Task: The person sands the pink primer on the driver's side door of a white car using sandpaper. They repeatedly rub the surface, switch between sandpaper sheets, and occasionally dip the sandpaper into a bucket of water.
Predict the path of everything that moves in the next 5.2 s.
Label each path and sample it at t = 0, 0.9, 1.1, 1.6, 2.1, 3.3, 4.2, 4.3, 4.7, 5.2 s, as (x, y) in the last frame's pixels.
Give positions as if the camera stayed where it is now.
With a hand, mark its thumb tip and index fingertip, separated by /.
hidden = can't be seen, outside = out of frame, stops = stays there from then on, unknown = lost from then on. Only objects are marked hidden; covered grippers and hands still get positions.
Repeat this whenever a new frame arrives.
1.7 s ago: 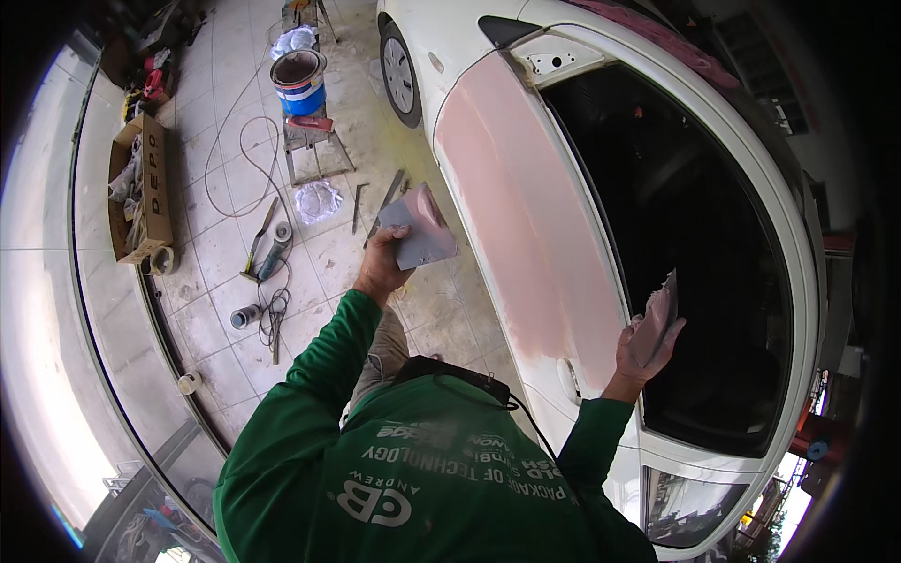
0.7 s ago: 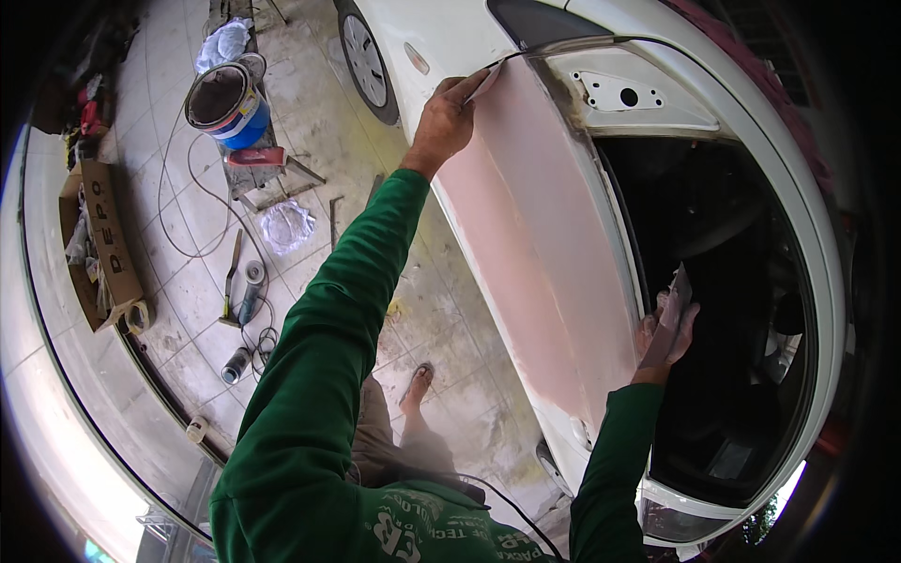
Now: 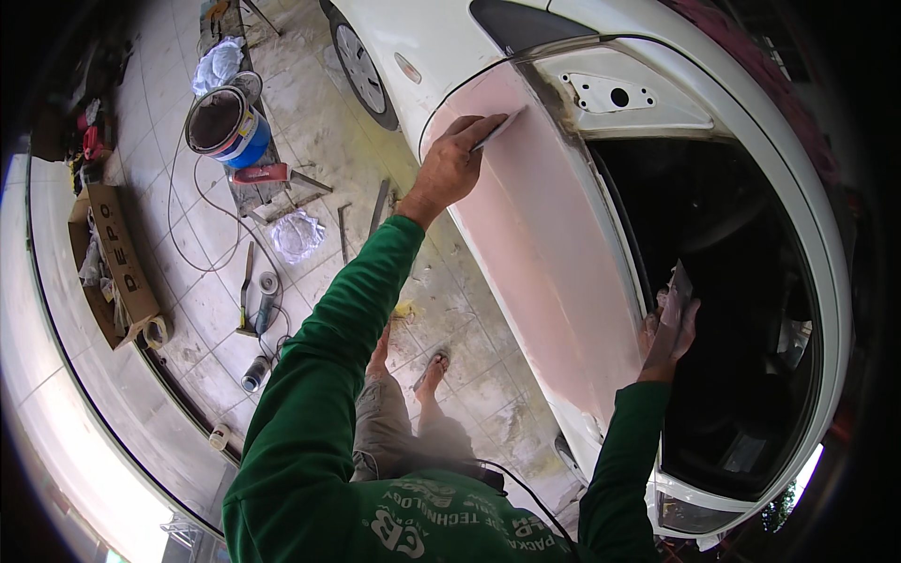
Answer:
small metal putty spreader: (497, 129) (489, 110) (478, 135) (531, 184) (462, 91) (599, 396) (489, 121) (541, 176) (441, 108) (472, 134)
large metal putty spreader: (673, 307) (675, 303) (674, 307) (671, 305) (671, 302) (640, 432) (662, 343) (665, 354) (666, 354) (659, 362)
left hand: (474, 138)/(498, 109) (473, 133)/(489, 97) (468, 143)/(486, 113) (512, 210)/(530, 164) (460, 113)/(464, 81) (580, 410)/(609, 400) (500, 154)/(493, 117) (526, 209)/(525, 167) (445, 132)/(445, 100) (460, 153)/(471, 124)
right hand: (699, 300)/(675, 275) (698, 298)/(677, 273) (700, 299)/(678, 274) (699, 295)/(674, 265) (699, 294)/(673, 270) (670, 427)/(651, 401) (693, 332)/(666, 313) (695, 338)/(665, 321) (699, 337)/(666, 321) (691, 346)/(660, 335)

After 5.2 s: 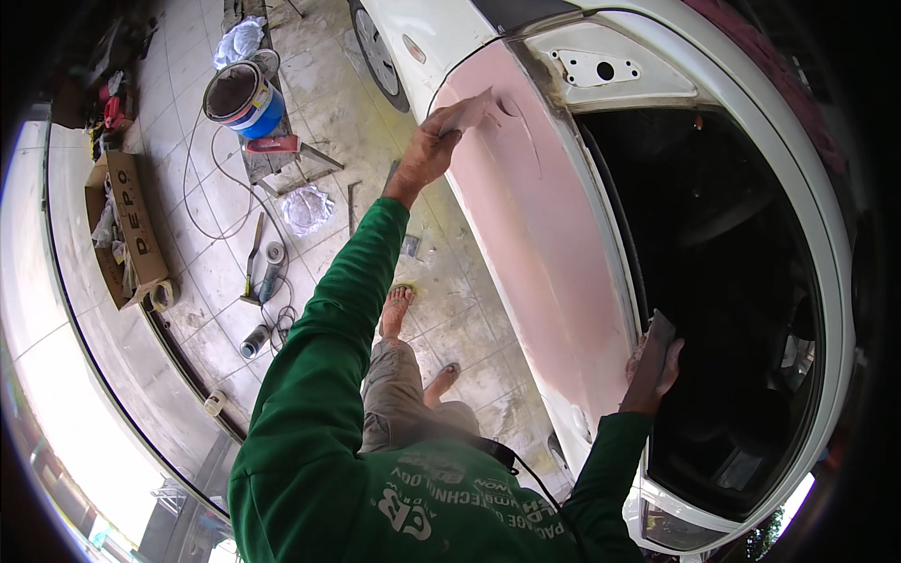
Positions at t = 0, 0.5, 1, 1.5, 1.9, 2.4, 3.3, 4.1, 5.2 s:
small metal putty spreader: (469, 111) (491, 120) (582, 325) (599, 434) (500, 278) (443, 55) (503, 103) (610, 367) (580, 523)
large metal putty spreader: (650, 359) (642, 363) (614, 460) (600, 500) (586, 461) (589, 422) (586, 416) (589, 477) (600, 481)
left hand: (457, 129)/(469, 102) (473, 150)/(496, 109) (556, 342)/(591, 319) (583, 439)/(604, 425) (503, 291)/(502, 269) (443, 76)/(438, 53) (488, 137)/(507, 91) (587, 377)/(619, 360) (565, 524)/(598, 520)
right hand: (686, 345)/(654, 330) (678, 344)/(646, 324) (643, 453)/(626, 431) (624, 498)/(616, 479) (608, 464)/(601, 441) (616, 420)/(600, 395) (612, 414)/(597, 389) (609, 478)/(602, 458) (604, 489)/(599, 476)

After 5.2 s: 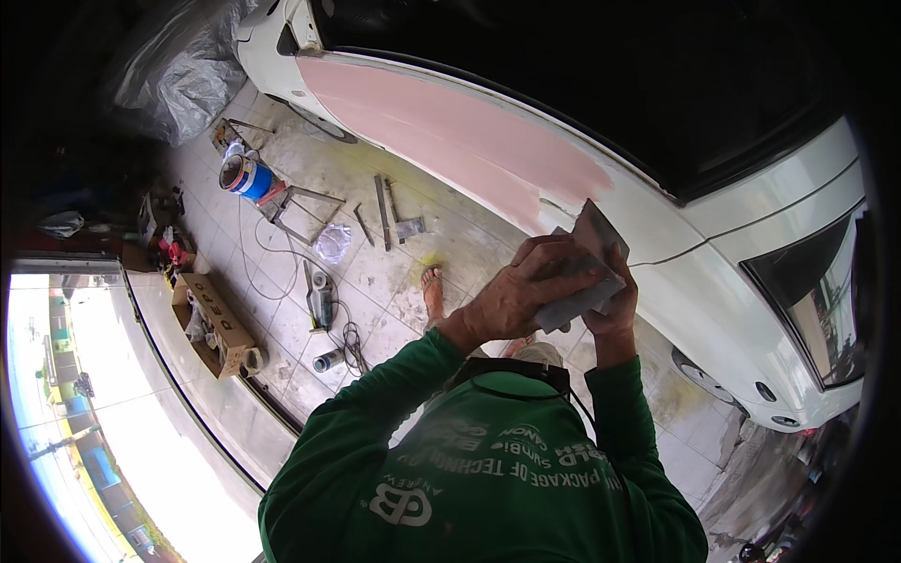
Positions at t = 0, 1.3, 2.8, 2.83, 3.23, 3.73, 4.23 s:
small metal putty spreader: (580, 293) (417, 197) (309, 85) (309, 85) (346, 92) (458, 131) (604, 219)
large metal putty spreader: (598, 239) (455, 132) (559, 78) (556, 78) (565, 79) (664, 223) (698, 375)
left hand: (567, 314)/(594, 262) (409, 215)/(418, 179) (309, 99)/(304, 81) (310, 99)/(304, 81) (351, 112)/(338, 86) (462, 152)/(446, 117) (604, 244)/(595, 199)
right hand: (621, 251)/(589, 233) (461, 103)/(467, 115) (530, 49)/(560, 57) (528, 47)/(558, 58) (568, 56)/(561, 64) (690, 197)/(666, 186) (730, 363)/(720, 337)

